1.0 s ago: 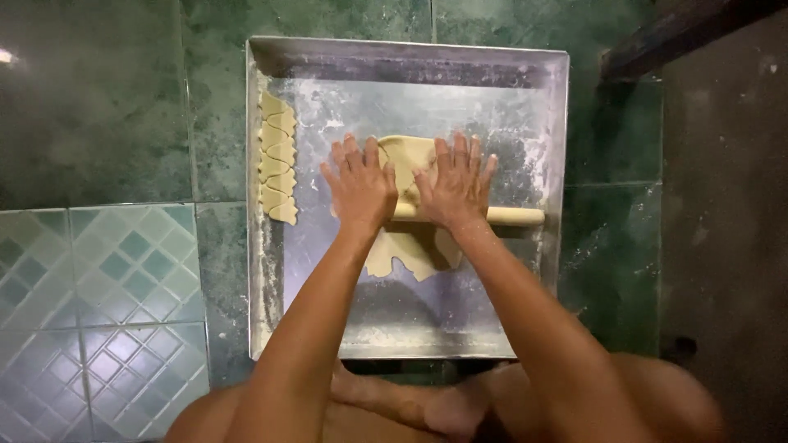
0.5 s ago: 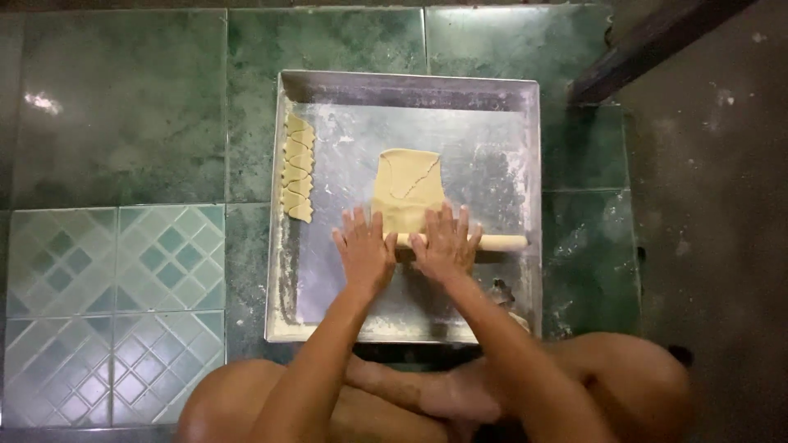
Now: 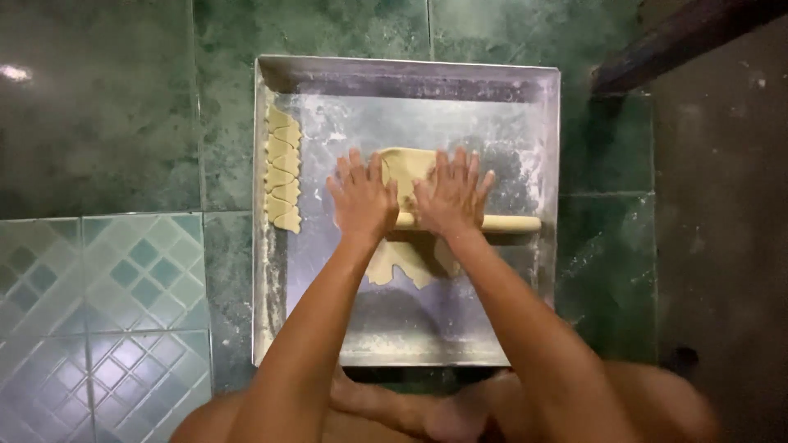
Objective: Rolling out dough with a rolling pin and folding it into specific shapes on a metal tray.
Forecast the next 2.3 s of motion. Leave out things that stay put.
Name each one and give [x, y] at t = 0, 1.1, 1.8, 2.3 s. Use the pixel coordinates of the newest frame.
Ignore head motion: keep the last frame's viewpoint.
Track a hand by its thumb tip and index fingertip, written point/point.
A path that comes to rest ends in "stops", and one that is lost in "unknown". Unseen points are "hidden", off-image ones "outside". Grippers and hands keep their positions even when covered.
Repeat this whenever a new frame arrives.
wooden rolling pin: [441, 221] [434, 234] [435, 246] [441, 252]
left hand: [393, 183]/[374, 157] [375, 211]/[361, 183] [380, 236]/[366, 209] [386, 247]/[368, 219]
right hand: [417, 184]/[441, 153] [422, 210]/[435, 182] [423, 235]/[430, 212] [426, 247]/[435, 223]

